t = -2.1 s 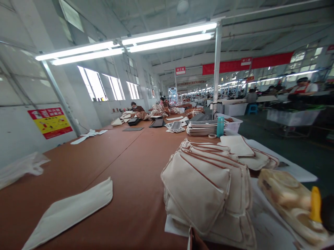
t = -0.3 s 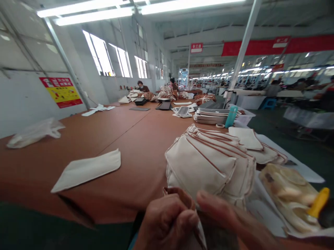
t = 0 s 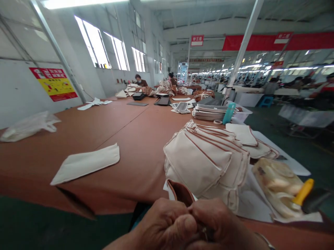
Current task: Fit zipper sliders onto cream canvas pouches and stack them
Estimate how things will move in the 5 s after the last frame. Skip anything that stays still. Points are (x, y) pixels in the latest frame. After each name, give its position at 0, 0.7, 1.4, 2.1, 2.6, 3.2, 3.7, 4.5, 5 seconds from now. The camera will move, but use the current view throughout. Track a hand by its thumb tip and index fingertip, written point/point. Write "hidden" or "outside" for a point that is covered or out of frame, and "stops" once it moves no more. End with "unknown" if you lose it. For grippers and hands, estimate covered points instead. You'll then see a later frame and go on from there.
cream canvas pouch with brown trim: (181, 197) outside (180, 238) (190, 230) (188, 236) (190, 236) (189, 237) (188, 235) (186, 243)
left hand: (200, 225)/(189, 247) (161, 246)/outside (178, 224)/(175, 215) (192, 216)/(190, 226) (182, 214)/(183, 220) (182, 213)/(185, 220) (185, 211)/(185, 219) (187, 211)/(186, 220) (179, 217)/(185, 227)
right hand: (184, 245)/(200, 237) outside/(137, 214) (184, 207)/(178, 202) (194, 206)/(197, 210) (189, 213)/(197, 217) (190, 211)/(196, 213) (190, 207)/(195, 217) (190, 207)/(195, 217) (196, 211)/(190, 218)

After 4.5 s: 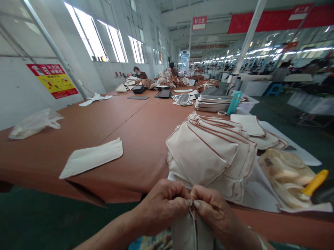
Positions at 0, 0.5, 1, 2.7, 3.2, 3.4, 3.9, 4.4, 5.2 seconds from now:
cream canvas pouch with brown trim: (192, 229) (190, 234) (188, 234) (195, 235) (195, 135) (195, 113) (253, 124) stops
cream canvas pouch with brown trim: (194, 151) (194, 151) (194, 151) (194, 151) (194, 151) (194, 151) (194, 151) (192, 168) (146, 229)
left hand: (191, 206)/(190, 214) (182, 212)/(188, 222) (196, 203)/(180, 224) (200, 228)/(180, 242) unknown
right hand: (194, 202)/(199, 212) (200, 205)/(194, 212) (204, 222)/(192, 222) (204, 232)/(211, 241) unknown

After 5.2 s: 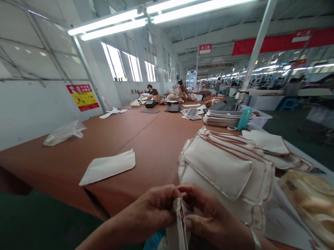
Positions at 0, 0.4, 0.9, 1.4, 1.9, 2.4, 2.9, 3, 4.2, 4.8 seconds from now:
cream canvas pouch with brown trim: (178, 226) (191, 249) (212, 242) (223, 229) (225, 231) (226, 234) (229, 240) (229, 238) (254, 238) (249, 249)
left hand: (180, 224)/(182, 215) (189, 215)/(185, 216) (203, 231)/(197, 235) (209, 230)/(201, 233) (215, 229)/(204, 233) (213, 230)/(207, 238) (215, 237)/(208, 243) (214, 232)/(210, 243) (231, 244)/(214, 248) (204, 224)/(191, 233)
right hand: (188, 224)/(179, 199) (198, 213)/(195, 219) (207, 228)/(196, 228) (211, 220)/(213, 229) (210, 226)/(216, 233) (212, 225)/(217, 232) (214, 233)/(219, 240) (216, 233)/(221, 242) (230, 239)/outside (229, 241)/(223, 243)

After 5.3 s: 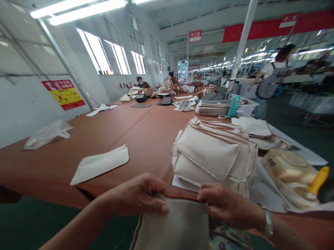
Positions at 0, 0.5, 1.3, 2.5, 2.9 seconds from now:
cream canvas pouch with brown trim: (175, 226) (187, 221) (200, 223) (206, 236) (210, 246)
left hand: (171, 215)/(157, 213) (188, 209)/(183, 204) (207, 204)/(202, 212) (215, 219)/(207, 227) (217, 225)/(208, 232)
right hand: (206, 213)/(203, 213) (200, 206)/(204, 209) (203, 199)/(206, 202) (222, 207)/(214, 213) (224, 225)/(234, 238)

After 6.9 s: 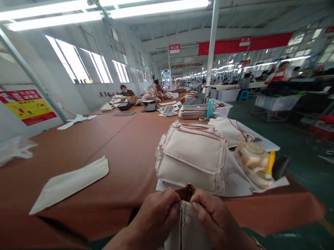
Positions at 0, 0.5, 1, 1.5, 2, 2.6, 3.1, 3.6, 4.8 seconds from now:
cream canvas pouch with brown trim: (185, 226) (191, 232) (192, 237) (192, 243) outside outside outside (181, 227) (175, 249)
left hand: (177, 206)/(176, 215) (193, 220)/(187, 221) (190, 217)/(188, 221) (192, 224)/(187, 232) (196, 227)/(187, 236) (199, 231)/(189, 240) (185, 203)/(174, 214) (155, 201)/(153, 207) (182, 223)/(174, 236)
right hand: (195, 204)/(195, 216) (198, 200)/(200, 215) (193, 214)/(198, 218) (196, 220)/(192, 223) (207, 236)/(198, 235) (203, 228)/(203, 247) (194, 203)/(199, 217) (196, 190)/(194, 187) (179, 223)/(183, 222)

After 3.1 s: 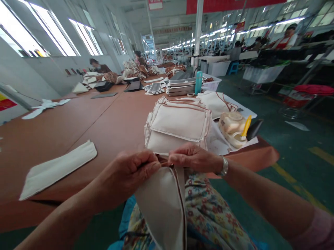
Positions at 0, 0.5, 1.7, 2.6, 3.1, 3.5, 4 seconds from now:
cream canvas pouch with brown trim: (164, 203) (161, 184) (154, 200) (162, 199) (163, 203) (161, 210) (165, 215)
left hand: (161, 165)/(153, 175) (134, 168)/(134, 174) (158, 181)/(154, 192) (161, 184)/(158, 188) (161, 182)/(159, 191) (164, 185)/(159, 196) (166, 199)/(162, 206)
right hand: (169, 163)/(175, 174) (173, 153)/(173, 152) (158, 181)/(162, 180) (164, 179)/(166, 180) (172, 182)/(169, 187) (173, 195)/(165, 197) (172, 193)/(180, 200)

